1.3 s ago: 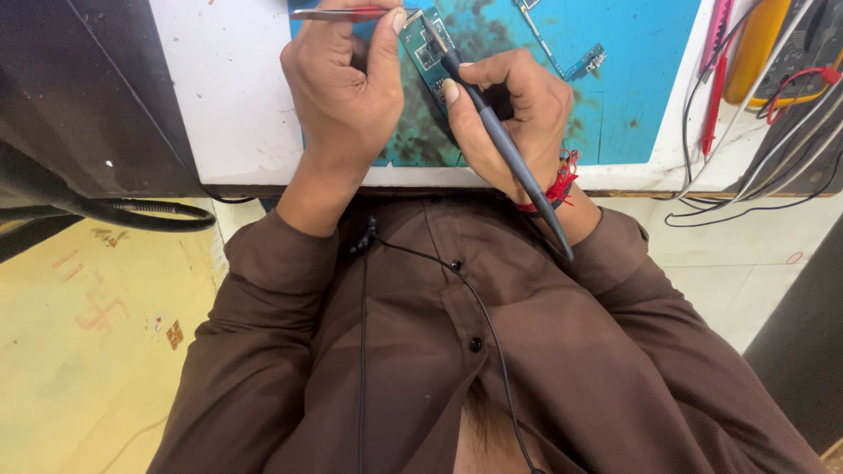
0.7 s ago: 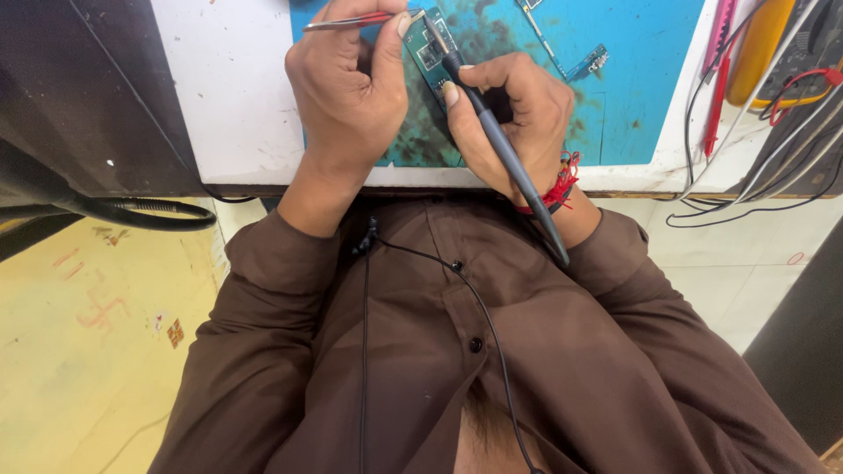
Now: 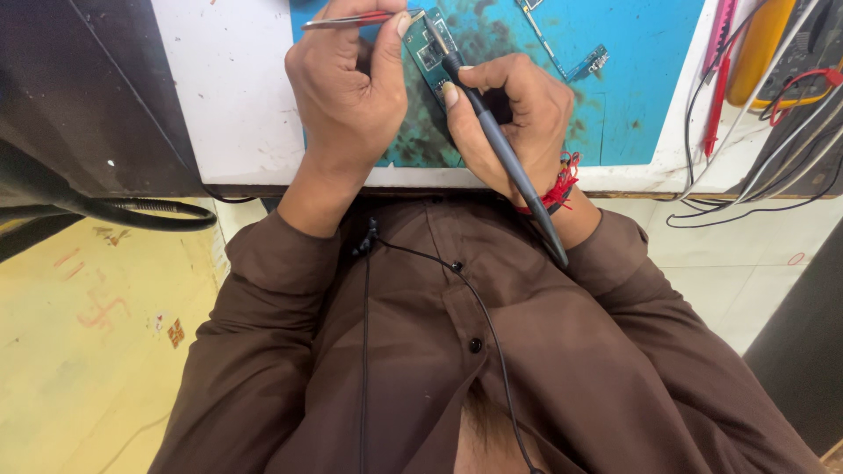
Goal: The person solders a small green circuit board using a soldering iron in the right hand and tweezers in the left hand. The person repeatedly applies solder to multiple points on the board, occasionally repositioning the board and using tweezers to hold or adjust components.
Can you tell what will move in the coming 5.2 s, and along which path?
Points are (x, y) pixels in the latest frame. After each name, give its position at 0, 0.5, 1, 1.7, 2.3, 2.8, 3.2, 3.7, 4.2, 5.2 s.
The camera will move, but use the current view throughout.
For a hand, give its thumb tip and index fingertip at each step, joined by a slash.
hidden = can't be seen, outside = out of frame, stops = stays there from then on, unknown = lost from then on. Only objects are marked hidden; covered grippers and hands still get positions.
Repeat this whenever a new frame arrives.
grey soldering iron: (490, 125) (489, 126) (489, 126) (489, 125) (505, 129) (520, 126) (520, 127) (518, 123) (510, 122) (506, 120)
right hand: (452, 87)/(473, 80) (451, 89)/(471, 79) (452, 87)/(473, 80) (451, 87)/(472, 81) (467, 91)/(487, 83) (479, 87)/(498, 78) (478, 86)/(495, 77) (477, 83)/(495, 73) (469, 82)/(487, 72) (465, 81)/(484, 68)

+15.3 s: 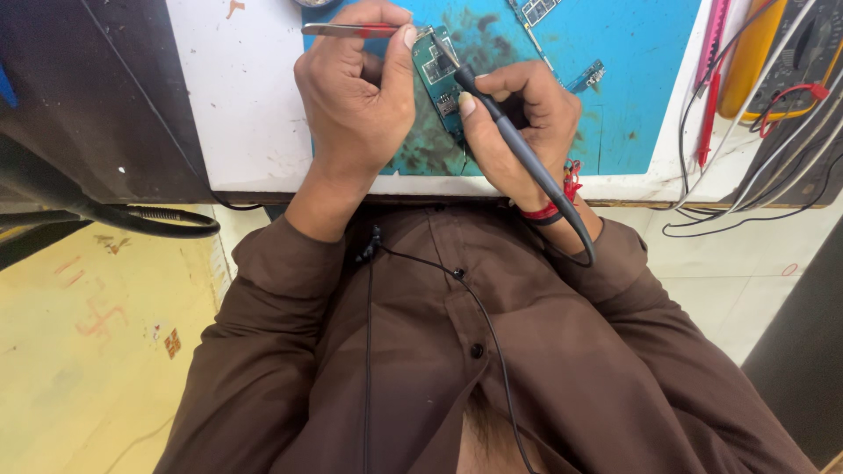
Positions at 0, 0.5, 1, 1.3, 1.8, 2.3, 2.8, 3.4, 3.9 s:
grey soldering iron: (510, 133) (529, 130) (533, 130) (536, 132) (537, 131) (534, 132) (532, 133) (531, 134) (500, 114)
right hand: (470, 95)/(488, 84) (488, 89)/(506, 79) (490, 87)/(509, 75) (494, 84)/(511, 74) (495, 86)/(513, 72) (492, 86)/(510, 75) (490, 87)/(507, 76) (489, 88)/(506, 77) (447, 95)/(474, 39)

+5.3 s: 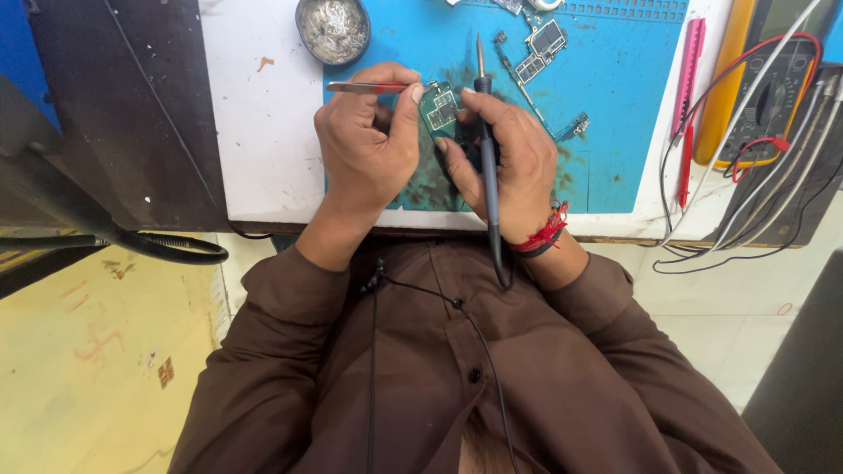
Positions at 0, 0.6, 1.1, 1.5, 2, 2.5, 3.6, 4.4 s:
grey soldering iron: (489, 158) (509, 185) (505, 180) stops
red-handled tweezers: (379, 88) (345, 90) (367, 95) stops
left hand: (417, 86)/(413, 84) (390, 87)/(385, 80) (402, 95)/(399, 91) stops
right hand: (444, 142)/(465, 95) (466, 142)/(478, 133) (454, 141)/(467, 132) stops

